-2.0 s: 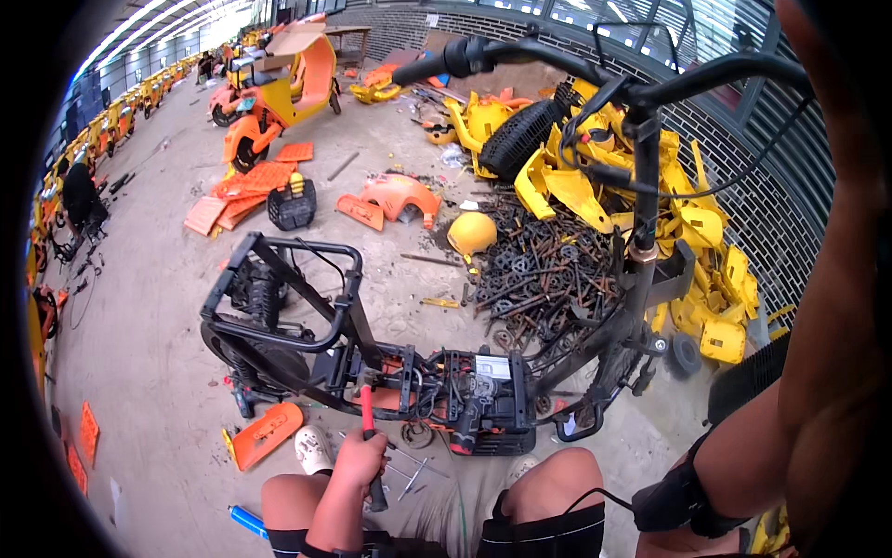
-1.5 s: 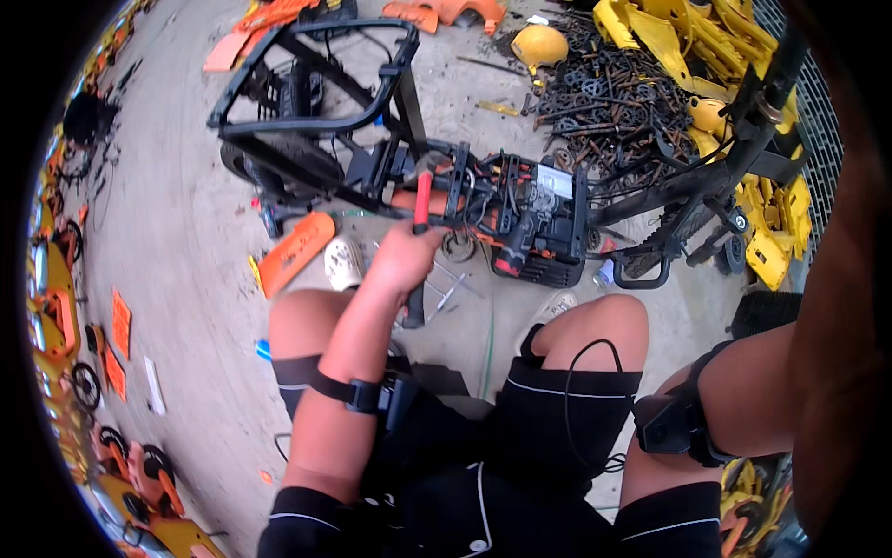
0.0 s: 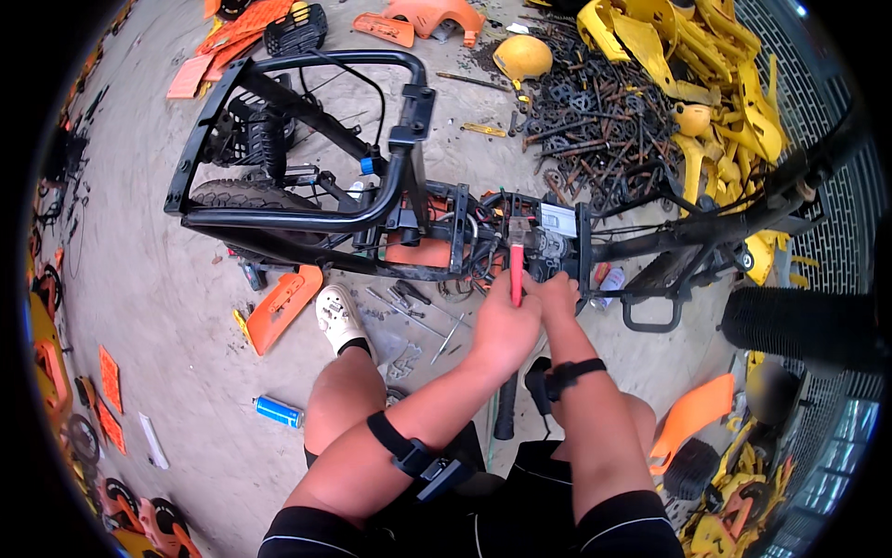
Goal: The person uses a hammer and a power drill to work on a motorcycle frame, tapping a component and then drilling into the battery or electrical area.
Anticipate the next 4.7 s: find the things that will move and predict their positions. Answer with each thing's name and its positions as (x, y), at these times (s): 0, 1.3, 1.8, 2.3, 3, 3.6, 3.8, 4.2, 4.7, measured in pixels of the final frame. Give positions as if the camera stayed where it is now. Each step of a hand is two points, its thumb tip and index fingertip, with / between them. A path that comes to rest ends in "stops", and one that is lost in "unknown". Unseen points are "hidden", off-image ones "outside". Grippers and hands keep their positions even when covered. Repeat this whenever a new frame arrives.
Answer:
claw hammer with red and black handle: (513, 321) (495, 292) (490, 307) (517, 315) (499, 328) (502, 334) (511, 329) (511, 320) (504, 316)
black and red cordless drill: (552, 265) (549, 349) (517, 357) (511, 355) (590, 333) (591, 341) (597, 335) (609, 326) (610, 327)
left hand: (529, 298)/(521, 274) (518, 264)/(514, 261) (517, 279)/(510, 272) (541, 274)/(537, 275) (531, 298)/(520, 295) (533, 307)/(522, 311) (541, 300)/(529, 306) (536, 283)/(527, 290) (524, 276)/(517, 286)
right hand: (521, 280)/(556, 285) (540, 342)/(529, 339) (504, 358)/(495, 348) (498, 344)/(489, 343) (582, 319)/(579, 315) (588, 325)/(581, 325) (590, 321)/(584, 321) (597, 321)/(594, 321) (600, 321)/(596, 321)

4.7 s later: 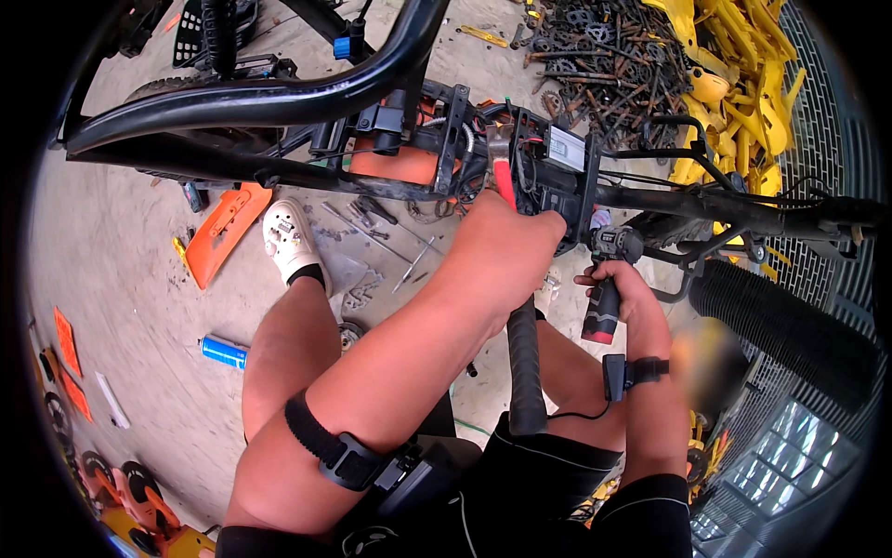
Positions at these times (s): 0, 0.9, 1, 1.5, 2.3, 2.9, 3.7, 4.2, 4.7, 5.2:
claw hammer with red and black handle: (517, 268) (507, 264) (507, 259) (501, 252) (488, 233) (488, 240) (487, 246) (501, 237) stops
black and red cordless drill: (608, 280) (566, 277) (561, 275) (579, 252) (612, 216) (615, 211) (629, 193) stops
left hand: (554, 219)/(538, 228) (545, 235)/(535, 235) (548, 232)/(536, 232) (542, 223)/(530, 224) (524, 206)/(514, 206) (525, 213)/(514, 211) (526, 221)/(514, 221) (541, 201)/(533, 212) (555, 198)/(539, 215) (560, 203)/(539, 210)
right hand: (598, 271)/(592, 269) (555, 260)/(543, 249) (543, 259)/(533, 248) (569, 232)/(549, 232) (622, 199)/(593, 197) (628, 194)/(603, 198) (624, 209)/(648, 216) (547, 209)/(530, 195) (555, 210)/(541, 202) (558, 213)/(547, 204)

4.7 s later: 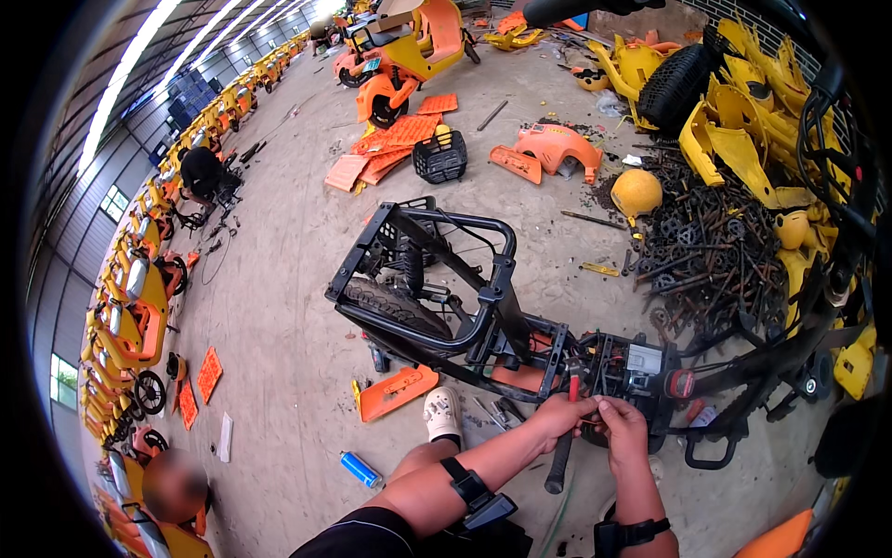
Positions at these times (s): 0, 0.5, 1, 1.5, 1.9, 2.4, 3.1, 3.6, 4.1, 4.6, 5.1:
claw hammer with red and black handle: (567, 424) (567, 421) (563, 423) (566, 423) (566, 425) (562, 431) (547, 442) (545, 441) (556, 442) stops
left hand: (600, 395)/(594, 408) (605, 398)/(598, 405) (607, 405)/(597, 407) (608, 405)/(595, 411) (607, 405)/(598, 406) (606, 409)/(597, 412) (595, 424)/(585, 428) (590, 425)/(581, 428) (599, 429)/(586, 432) stops
right hand: (603, 403)/(598, 399) (606, 406)/(602, 401) (604, 414)/(602, 409) (605, 414)/(605, 411) (608, 411)/(608, 404) (612, 413)/(611, 401) (595, 430)/(599, 413) (589, 430)/(596, 417) (598, 435)/(609, 424) (607, 433)/(618, 422) (605, 432)/(616, 422)

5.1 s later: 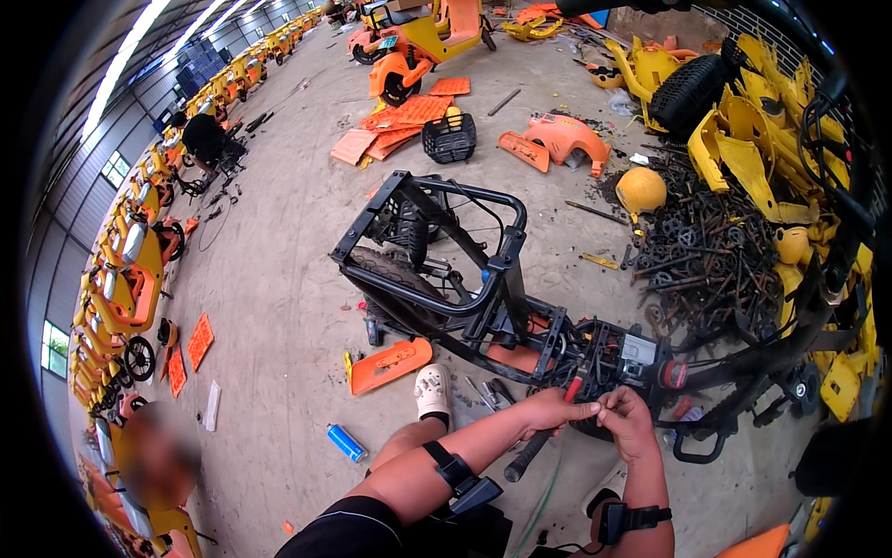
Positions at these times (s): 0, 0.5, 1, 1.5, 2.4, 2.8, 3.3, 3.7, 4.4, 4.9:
left hand: (595, 407)/(576, 418) (595, 404)/(573, 418) (595, 399)/(581, 413) (605, 391)/(593, 403) (604, 394)/(583, 404) (599, 406)/(576, 416) (599, 411)/(582, 418) (599, 415)/(581, 419) (592, 407)/(581, 413) (594, 382)/(583, 394)
right hand: (599, 415)/(611, 406) (598, 415)/(611, 406) (600, 417)/(611, 408) (610, 403)/(617, 393) (601, 406)/(612, 390) (600, 417)/(610, 402) (597, 418)/(606, 404) (595, 421)/(604, 408) (593, 416)/(600, 400) (597, 401)/(603, 385)

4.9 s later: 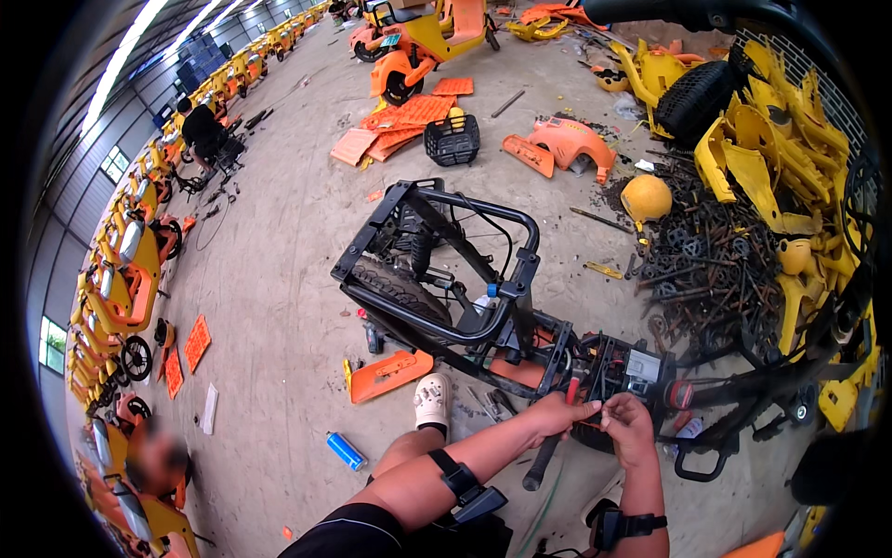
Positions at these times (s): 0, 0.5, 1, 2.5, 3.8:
claw hammer with red and black handle: (562, 423) (562, 418) (560, 426) (558, 433) (543, 420)
left hand: (601, 403)/(588, 414) (591, 401)/(587, 396) (592, 402)/(587, 409) (599, 433)/(588, 432) (584, 412)/(561, 419)
right hand: (602, 421)/(609, 406) (592, 416)/(599, 401) (587, 414)/(583, 405) (598, 438)/(596, 432) (585, 422)/(585, 419)

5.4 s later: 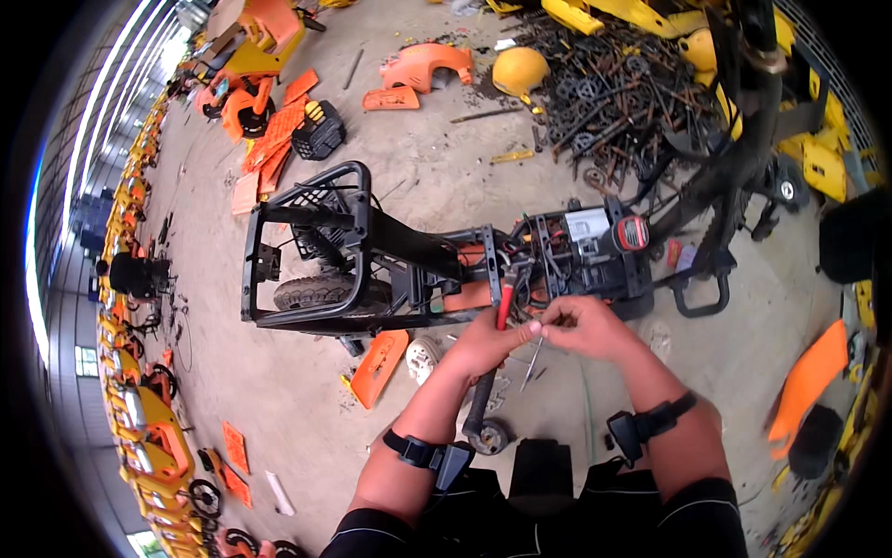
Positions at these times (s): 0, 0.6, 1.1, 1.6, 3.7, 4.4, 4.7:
claw hammer with red and black handle: (492, 349) (500, 349) (506, 340) (511, 343) (545, 331) (576, 323) (582, 327)
left hand: (539, 325)/(519, 326) (545, 319)/(528, 320) (531, 315)/(518, 308) (533, 327)/(526, 317) (544, 365)/(539, 336) (558, 367)/(556, 347) (568, 370)/(568, 346)
right hand: (542, 333)/(546, 331) (546, 319)/(551, 316) (547, 329)/(556, 325) (558, 333)/(556, 327) (551, 305)/(545, 311) (575, 302)/(571, 304) (580, 309)/(578, 309)

